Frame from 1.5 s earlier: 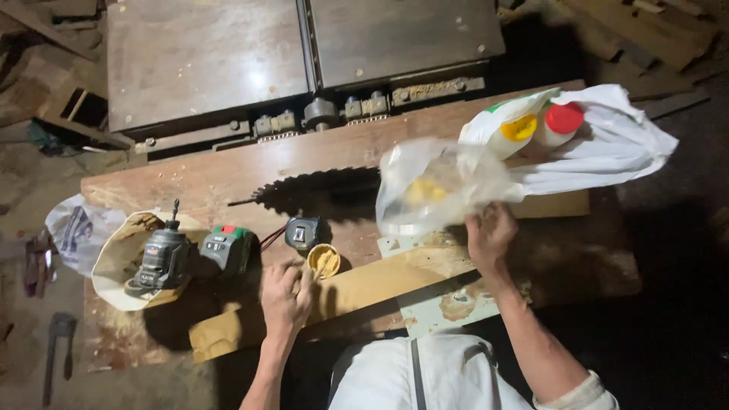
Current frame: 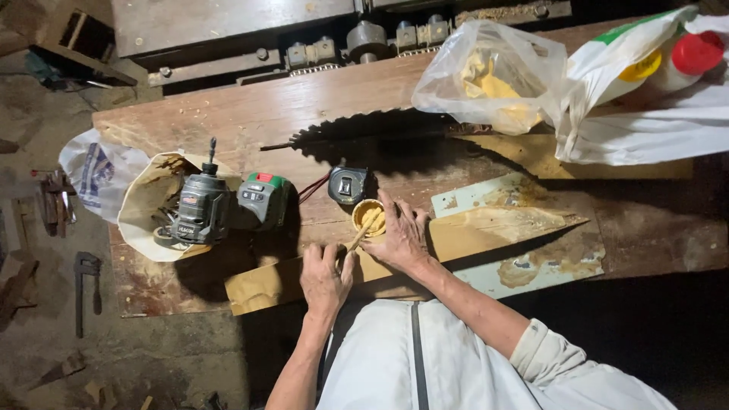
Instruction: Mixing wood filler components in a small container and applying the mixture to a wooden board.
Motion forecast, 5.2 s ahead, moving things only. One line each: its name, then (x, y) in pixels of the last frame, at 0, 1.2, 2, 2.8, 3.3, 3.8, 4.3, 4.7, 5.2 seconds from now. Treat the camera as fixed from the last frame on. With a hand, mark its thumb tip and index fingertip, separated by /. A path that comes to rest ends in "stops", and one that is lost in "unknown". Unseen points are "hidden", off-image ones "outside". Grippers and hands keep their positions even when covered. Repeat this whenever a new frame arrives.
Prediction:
small white cup of wood filler: (370, 219) (374, 217) (490, 231) (525, 240) (523, 241) (521, 244) (536, 250) (526, 248) (517, 255)
thin wooden mixing stick: (347, 251) (319, 241) (397, 245) (430, 258) (450, 258) (498, 297) (481, 302) (477, 301) (467, 294)
left hand: (350, 254)/(340, 250) (334, 240)/(340, 237) (418, 258)/(426, 245) (450, 266)/(454, 259) (475, 266)/(467, 265) (501, 288)/(513, 291) (516, 286)/(521, 275) (506, 285)/(514, 275) (505, 281)/(510, 268)
right hand: (362, 244)/(380, 190) (366, 241)/(376, 194) (465, 256)/(481, 199) (499, 259)/(505, 207) (496, 263)/(500, 210) (502, 270)/(499, 215) (513, 278)/(512, 223) (504, 274)/(506, 220) (496, 280)/(501, 223)

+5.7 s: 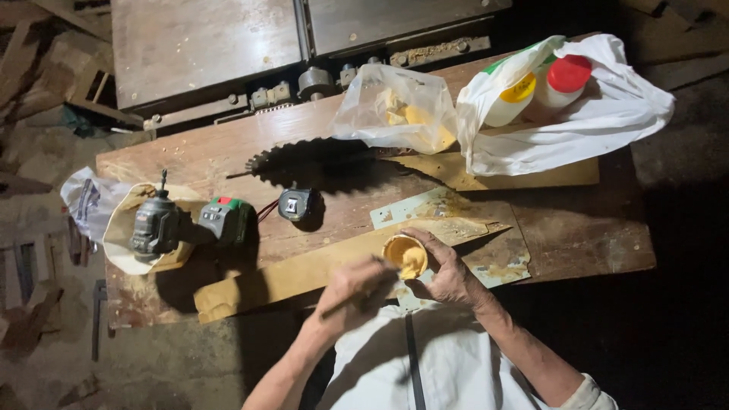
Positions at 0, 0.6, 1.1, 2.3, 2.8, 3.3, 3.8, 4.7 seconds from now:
small white cup of wood filler: (404, 256) (411, 252) (405, 257) (414, 251) (422, 252) (424, 246) stops
thin wooden mixing stick: (362, 294) (367, 300) (357, 285) (363, 303) (375, 303) (375, 287) (379, 289) (382, 283)
left hand: (390, 282)/(399, 281) (387, 284)/(396, 283) (390, 271)/(395, 267) (393, 285)/(397, 275) (406, 284)/(412, 272) (402, 267)/(413, 262) (401, 276)/(413, 269) (411, 268)/(417, 267)
right hand: (406, 281)/(404, 228) (410, 278)/(408, 227) (406, 283)/(404, 232) (417, 277)/(415, 227) (452, 244)/(413, 232) (442, 223)/(421, 233) (439, 222)/(422, 230) (434, 230)/(418, 222)

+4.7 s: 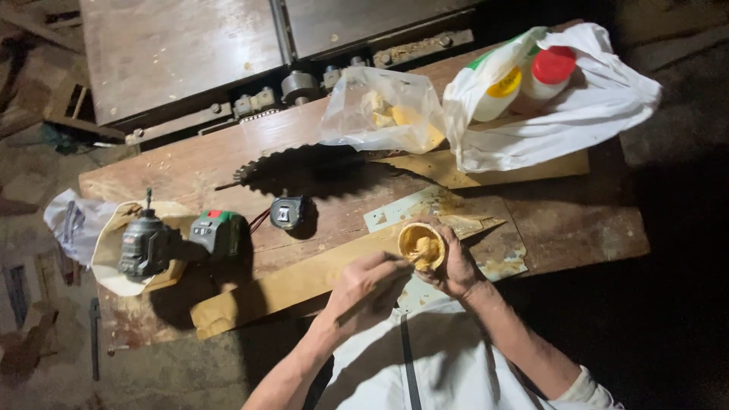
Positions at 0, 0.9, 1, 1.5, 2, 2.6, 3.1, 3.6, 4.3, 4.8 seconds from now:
small white cup of wood filler: (421, 246) (424, 261) (420, 264) (452, 265) (502, 262) (507, 253) (500, 246) (506, 243) (501, 252) (495, 247)
thin wooden mixing stick: (377, 292) (348, 284) (352, 297) (389, 296) (459, 318) (460, 324) (460, 321) (468, 315) (467, 289) (446, 294)
left hand: (405, 274)/(412, 273) (386, 281)/(387, 273) (384, 286)/(390, 280) (423, 282)/(426, 276) (494, 294)/(495, 282) (492, 298)/(491, 294) (487, 290)/(490, 285) (493, 289)/(501, 281) (493, 274)/(501, 274) (470, 279)/(478, 278)
right hand: (427, 231)/(411, 223) (445, 244)/(419, 239) (444, 249)/(417, 242) (472, 245)/(445, 240) (528, 236)/(484, 239) (523, 224)/(490, 226) (525, 225)/(481, 223) (532, 219)/(487, 220) (501, 237)/(480, 233) (506, 220)/(478, 222)

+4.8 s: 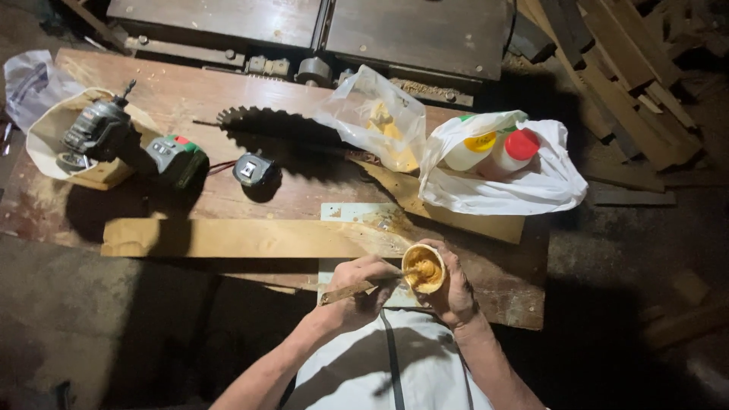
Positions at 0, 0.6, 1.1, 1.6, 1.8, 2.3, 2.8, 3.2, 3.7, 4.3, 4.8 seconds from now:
small white cup of wood filler: (424, 268) (429, 266) (427, 265) (430, 268) (438, 267) (439, 267) (437, 274) (448, 268) (449, 271) (452, 273) (447, 269)
thin wooden mixing stick: (368, 285) (366, 304) (370, 288) (380, 300) (380, 305) (384, 287) (394, 294) (393, 291) (394, 294) (391, 312) (389, 306)
left hand: (393, 280)/(400, 281) (399, 290)/(404, 288) (401, 278)/(412, 280) (413, 288)/(421, 282) (414, 287)/(420, 283) (418, 280)/(422, 275) (422, 290)/(437, 291) (426, 282)/(435, 285) (434, 285)/(440, 282) (421, 299)/(425, 296) (428, 293)/(436, 291)
right hand: (442, 247)/(419, 242) (450, 247)/(423, 244) (446, 247)/(421, 239) (458, 252)/(426, 245) (465, 252)/(431, 244) (467, 253)/(433, 245) (461, 252)/(429, 246) (478, 252)/(440, 241) (477, 255)/(443, 247) (475, 256)/(445, 252) (464, 249)/(437, 241)

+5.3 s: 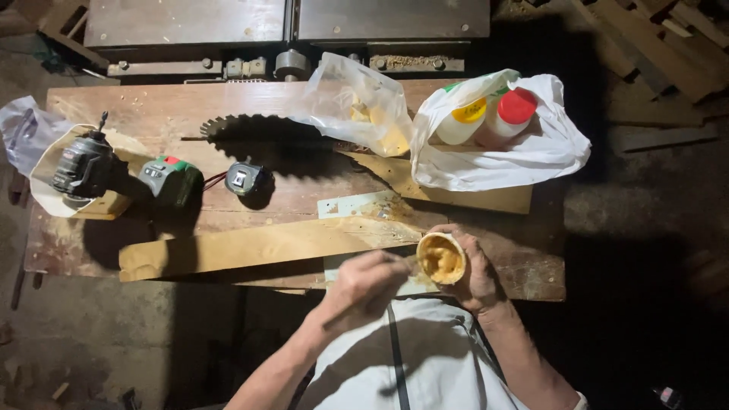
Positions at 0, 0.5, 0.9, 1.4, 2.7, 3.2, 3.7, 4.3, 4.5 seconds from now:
small white cup of wood filler: (441, 257) (438, 258) (450, 269) (466, 300) (488, 283) (486, 272) (464, 247) (420, 233) (429, 230)
thin wooden mixing stick: (371, 295) (374, 301) (375, 305) (419, 365) (426, 311) (425, 310) (424, 298) (375, 263) (364, 267)
left hand: (405, 277)/(415, 278) (408, 283)/(420, 283) (418, 290)/(423, 285) (454, 345)/(458, 333) (436, 319)/(452, 299) (445, 308)/(455, 299) (438, 293)/(437, 282) (373, 272)/(376, 262) (365, 269)/(369, 265)
right hand: (452, 232)/(427, 231) (465, 240)/(430, 236) (475, 250)/(440, 246) (501, 283)/(470, 271) (502, 265)/(476, 256) (493, 249)/(469, 246) (479, 228)/(459, 225) (410, 229)/(417, 216) (421, 220)/(426, 212)

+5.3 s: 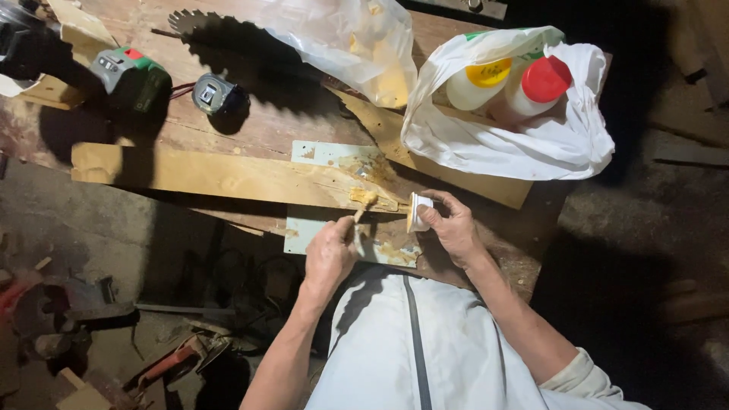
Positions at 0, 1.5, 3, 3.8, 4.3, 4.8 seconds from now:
small white cup of wood filler: (420, 213) (428, 215) (409, 209) (406, 207) (403, 201) (390, 203)
thin wooden mixing stick: (347, 227) (366, 242) (306, 240) (326, 233) (276, 223) (313, 222)
left hand: (356, 241)/(355, 230) (380, 241)/(385, 230) (317, 231)/(321, 223) (334, 229)/(332, 228) (289, 213)/(294, 218) (343, 208)/(344, 205)
right hand: (419, 202)/(422, 192) (431, 205)/(434, 194) (408, 203)/(411, 189) (405, 198)/(409, 186) (406, 191)/(407, 180) (392, 189)/(387, 182)

